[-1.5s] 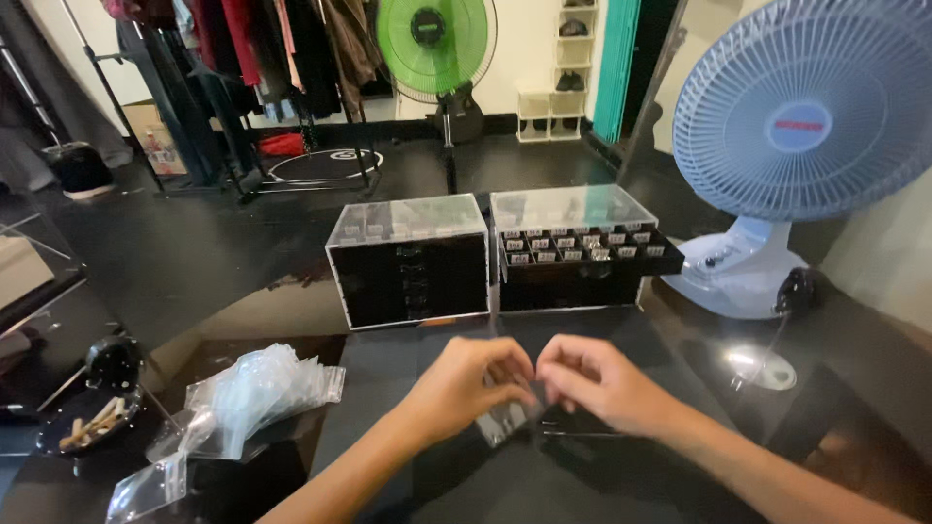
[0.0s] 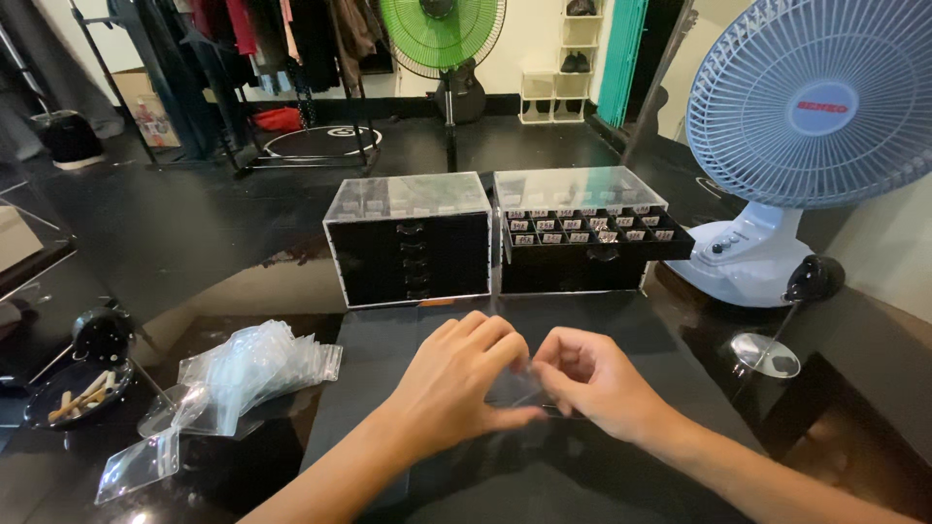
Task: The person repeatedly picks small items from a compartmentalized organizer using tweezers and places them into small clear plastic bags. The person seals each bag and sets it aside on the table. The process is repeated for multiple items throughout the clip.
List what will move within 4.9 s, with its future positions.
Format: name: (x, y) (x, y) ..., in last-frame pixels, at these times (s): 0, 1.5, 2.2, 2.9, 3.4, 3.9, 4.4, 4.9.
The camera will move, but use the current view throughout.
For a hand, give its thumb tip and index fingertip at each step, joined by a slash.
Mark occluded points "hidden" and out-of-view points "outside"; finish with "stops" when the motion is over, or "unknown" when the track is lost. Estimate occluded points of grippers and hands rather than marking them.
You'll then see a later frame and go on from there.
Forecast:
metal tweezers: (561, 409) (561, 409) (601, 270) (692, 201) (661, 217) (664, 214) (557, 307) (548, 337)
small clear zip bag: (520, 390) (504, 352) (473, 333) (481, 345) (483, 347) (484, 348) (484, 346) (464, 328)
left hand: (539, 415)/(511, 371) (525, 369)/(514, 332) (492, 347)/(480, 312) (500, 362)/(491, 328) (501, 363)/(492, 330) (503, 366)/(493, 332) (507, 361)/(494, 327) (491, 339)/(462, 327)
right hand: (529, 368)/(541, 380) (545, 352)/(555, 359) (615, 302)/(612, 307) (679, 203)/(680, 198) (651, 217)/(656, 221) (658, 211)/(666, 217) (554, 309)/(558, 310) (579, 329)/(537, 281)

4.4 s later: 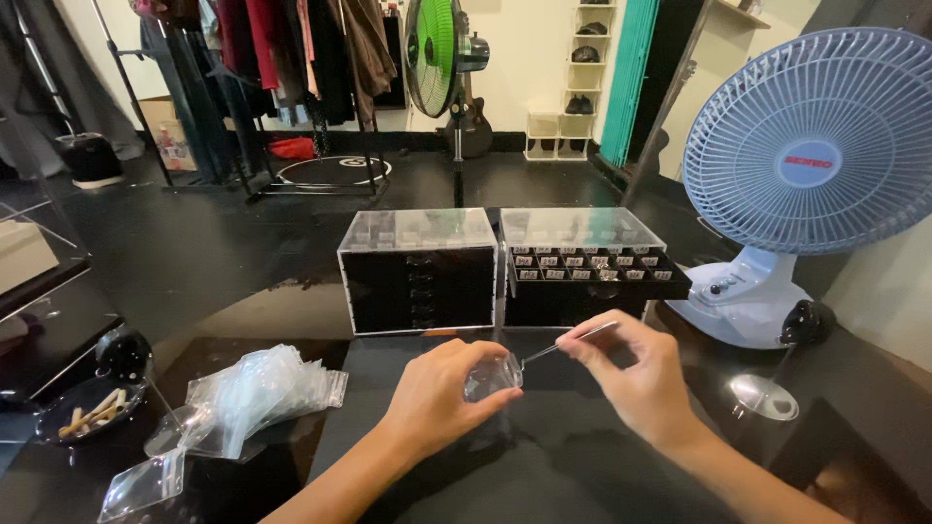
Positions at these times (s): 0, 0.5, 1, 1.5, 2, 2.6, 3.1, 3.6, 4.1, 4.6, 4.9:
metal tweezers: (568, 342) (559, 369) (551, 391) (576, 390) stops
small clear zip bag: (494, 377) (474, 359) (498, 395) (530, 405) (535, 399) (535, 417) (536, 406) (540, 405) (568, 364) (648, 347) (645, 352)
left hand: (516, 393)/(504, 359) (501, 370)/(473, 358) (501, 361)/(497, 372) (528, 397)/(524, 398) (523, 378)/(515, 392) (538, 394)/(529, 403) (524, 391)/(516, 401) (534, 387)/(529, 397) (528, 397)/(524, 399) (245, 364)/(267, 362) (257, 404)/(257, 368)
right hand: (564, 344)/(567, 344) (587, 364)/(547, 316) (555, 395)/(542, 382) (536, 390)/(540, 398) (547, 380)/(554, 387) (539, 395)/(546, 402) (547, 391)/(552, 401) (541, 392)/(544, 401) (571, 354)/(571, 354) (643, 344)/(637, 336) (624, 360)/(624, 327)

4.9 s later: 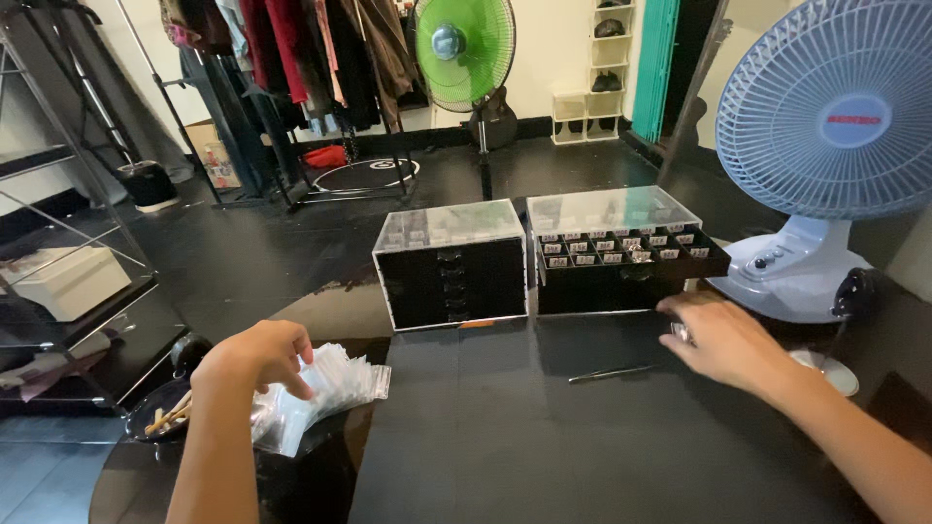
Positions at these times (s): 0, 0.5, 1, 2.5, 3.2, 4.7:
small clear zip bag: hidden (386, 302) (562, 393) (561, 401) hidden (508, 355)
left hand: (307, 400)/(305, 366) (382, 286)/(402, 295) (554, 378)/(564, 362) (576, 409)/(577, 376) (596, 407)/(587, 394) (527, 361)/(528, 336)
right hand: (662, 342)/(659, 308) (606, 355)/(597, 355) (575, 377)/(577, 388) (568, 387)/(571, 387) (576, 402)/(581, 403) (613, 369)/(607, 364)

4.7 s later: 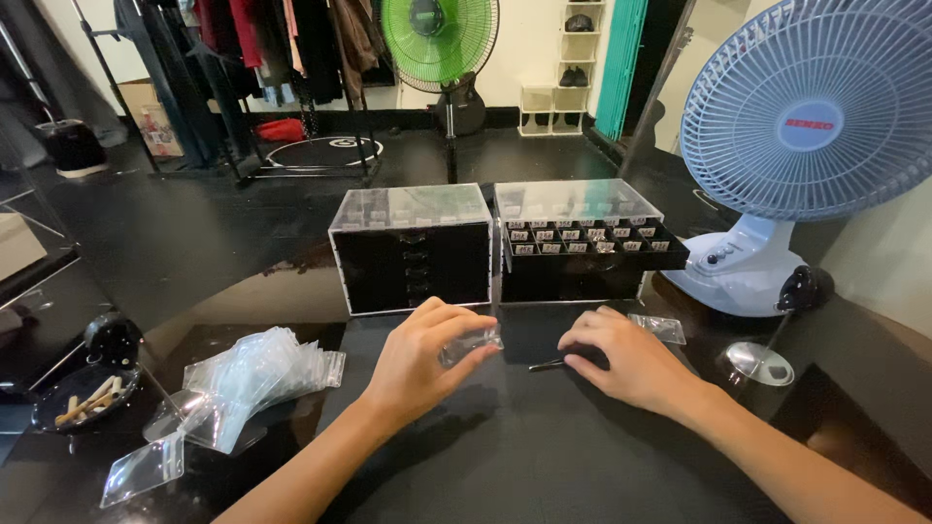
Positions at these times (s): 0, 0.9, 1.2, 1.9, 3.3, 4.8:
metal tweezers: (561, 362) (671, 232) (649, 238) (656, 236) (541, 421) (558, 419)
small clear zip bag: (472, 345) (479, 354) (483, 358) (483, 354) (497, 344) (534, 381)
left hand: (491, 352)/(493, 326) (502, 363)/(499, 342) (503, 366)/(504, 345) (504, 365)/(505, 344) (496, 335)/(490, 343) (529, 372)/(528, 378)
right hand: (574, 360)/(569, 355) (678, 236)/(680, 230) (659, 240)/(658, 238) (666, 235)/(663, 235) (541, 427)/(550, 427) (538, 371)/(542, 378)

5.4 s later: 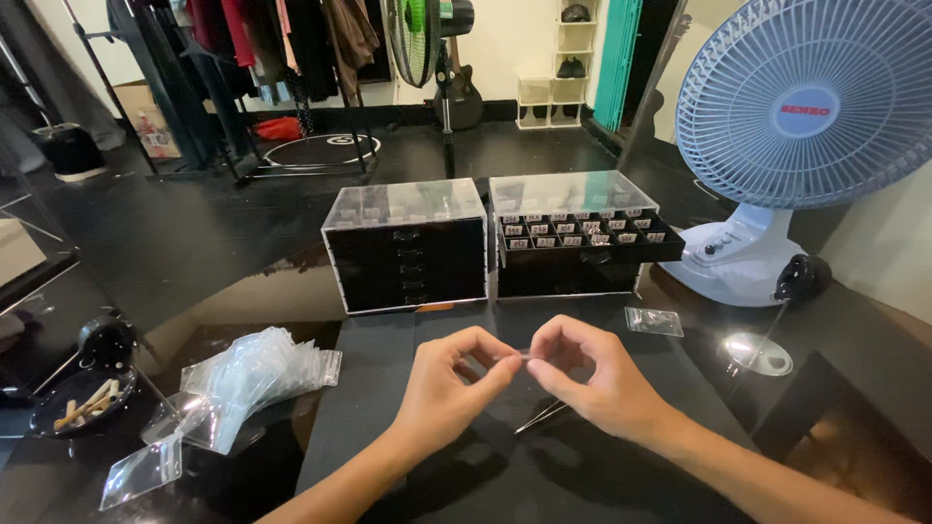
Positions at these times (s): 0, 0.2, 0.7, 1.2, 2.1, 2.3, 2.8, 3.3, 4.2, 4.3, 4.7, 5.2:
small clear zip bag: (524, 371) (526, 367) (544, 363) (641, 315) (657, 325) stops
small clear zip bag: hidden hidden hidden hidden hidden (264, 317) (355, 393) (378, 375) (511, 389) (510, 394) (507, 411) (508, 381)
left hand: (516, 359)/(516, 367) (517, 356)/(518, 364) (520, 373)/(520, 374) (316, 303)/(308, 306) (247, 333)/(261, 326) (258, 310)/(272, 298) (360, 372)/(342, 362) (365, 351)/(374, 334) (507, 372)/(518, 368) (504, 378)/(515, 377) (518, 372)/(516, 375) (533, 407)/(530, 343)
right hand: (529, 365)/(536, 368) (535, 354)/(537, 363) (545, 342)/(543, 346) (641, 307)/(636, 294) (580, 348)/(565, 323) (574, 349)/(561, 327) (571, 356)/(559, 338) (557, 360)/(543, 336) (528, 373)/(524, 375) (523, 386)/(519, 383) (528, 379)/(529, 380) (520, 377)/(525, 378)

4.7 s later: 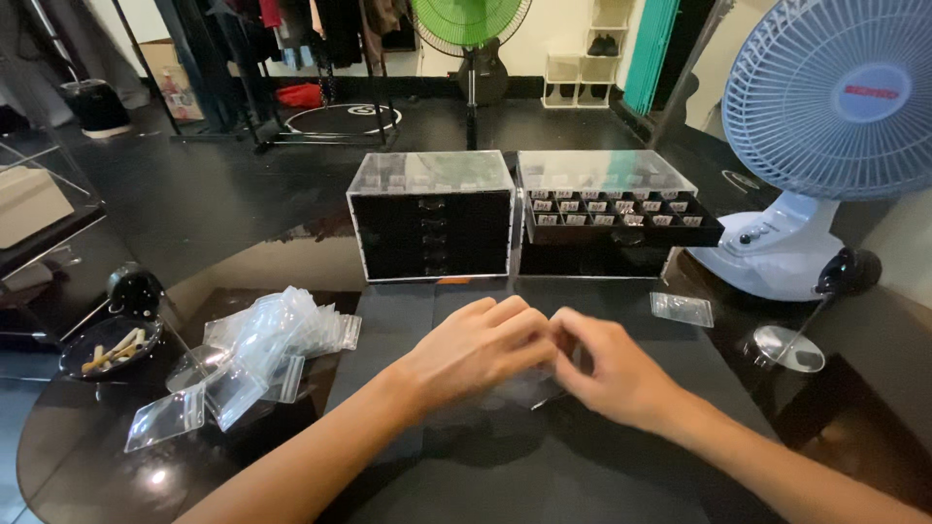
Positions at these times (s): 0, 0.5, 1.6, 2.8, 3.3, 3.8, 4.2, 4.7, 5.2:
metal tweezers: (549, 399) (549, 399) hidden (698, 203) (704, 201) (583, 297) (595, 293) (553, 375) (575, 382)
small clear zip bag: (527, 386) (530, 356) (496, 310) (505, 331) (506, 329) (510, 326) (508, 329) (507, 324) (546, 351)
left hand: (541, 348)/(540, 351) (555, 383)/(557, 319) (516, 331)/(511, 287) (526, 357)/(522, 311) (526, 353)/(520, 309) (533, 351)/(523, 310) (530, 349)/(526, 310) (502, 303)/(524, 317) (533, 325)/(533, 340)
right hand: (549, 356)/(550, 357) (542, 353)/(546, 355) (578, 371)/(572, 372) (677, 209)/(685, 208) (690, 201)/(698, 207) (574, 299)/(582, 301) (592, 286)/(589, 292) (561, 388)/(559, 378) (557, 327)/(560, 336)

